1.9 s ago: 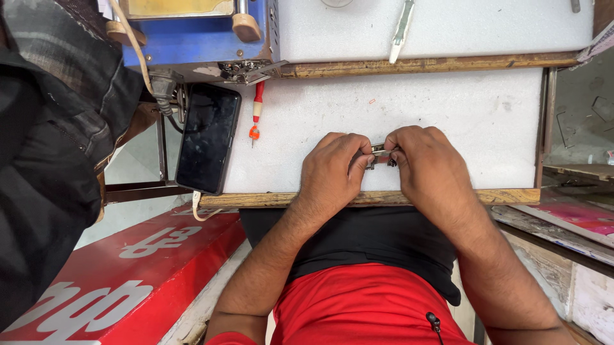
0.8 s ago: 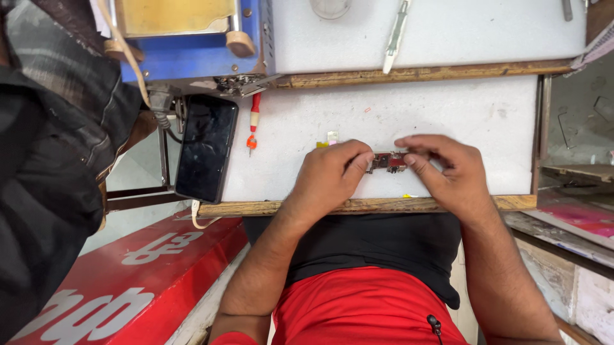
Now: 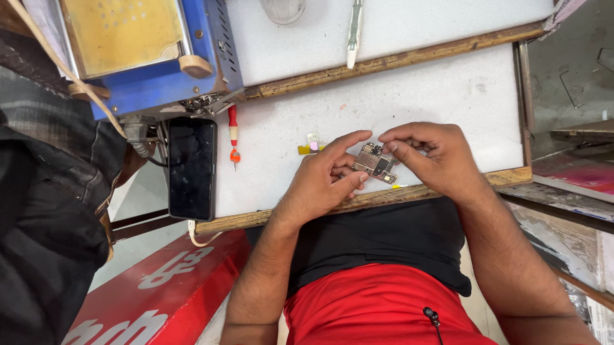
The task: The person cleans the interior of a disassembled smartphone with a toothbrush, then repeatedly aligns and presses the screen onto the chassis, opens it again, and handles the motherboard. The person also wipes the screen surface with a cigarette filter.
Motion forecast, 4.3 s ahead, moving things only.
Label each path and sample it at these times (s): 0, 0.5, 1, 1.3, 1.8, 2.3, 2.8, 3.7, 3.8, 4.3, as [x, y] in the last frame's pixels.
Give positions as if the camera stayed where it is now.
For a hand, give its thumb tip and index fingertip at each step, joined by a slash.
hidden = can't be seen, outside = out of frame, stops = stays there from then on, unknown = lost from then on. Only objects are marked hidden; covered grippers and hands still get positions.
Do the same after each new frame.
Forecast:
smartphone motherboard: [376, 162] [376, 155] [378, 156] [387, 165] [382, 147] [385, 153] [392, 155] [396, 164] stops
left hand: [367, 176]/[369, 134] [366, 168]/[364, 132] [368, 172]/[365, 133] [396, 187]/[383, 146] [388, 170]/[361, 123] [387, 178]/[364, 128] [390, 184]/[366, 134] [389, 196]/[369, 143] stops
right hand: [392, 147]/[386, 137] [404, 147]/[395, 132] [406, 149]/[401, 135] [416, 146]/[387, 124] [414, 130]/[384, 112] [421, 142]/[399, 121] [428, 141]/[408, 122] [433, 151]/[409, 137] stops

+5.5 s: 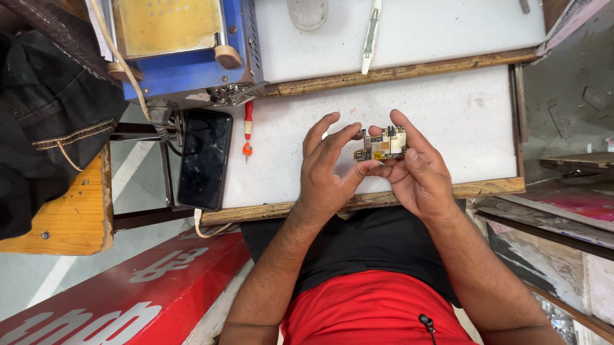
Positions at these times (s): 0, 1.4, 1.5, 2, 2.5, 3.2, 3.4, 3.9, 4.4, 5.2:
smartphone motherboard: [382, 145] [378, 140] [378, 139] [370, 148] [371, 149] [372, 145] [370, 139] [377, 139] [377, 142] [368, 152]
left hand: [378, 165]/[359, 127] [372, 135]/[376, 121] [370, 136]/[374, 122] [360, 141]/[359, 136] [358, 151]/[355, 151] [372, 158]/[369, 154] [355, 155]/[352, 149] [316, 143]/[315, 137] [358, 157]/[355, 146] [348, 145]/[355, 148]
right hand: [408, 151]/[395, 114] [372, 145]/[366, 115] [371, 146]/[365, 116] [366, 154]/[361, 123] [367, 155]/[366, 124] [373, 154]/[368, 127] [373, 151]/[371, 123] [393, 140]/[386, 110] [391, 143]/[383, 118] [393, 144]/[379, 160]

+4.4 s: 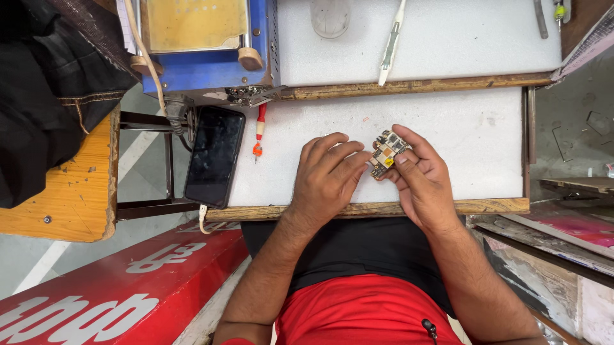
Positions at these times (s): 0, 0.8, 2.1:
smartphone motherboard: [387, 153] [377, 163] [375, 168]
left hand: [366, 167]/[365, 156] [357, 154]/[364, 157] [355, 163]/[359, 162]
right hand: [399, 156]/[393, 129] [402, 157]/[386, 171] [405, 164]/[382, 170]

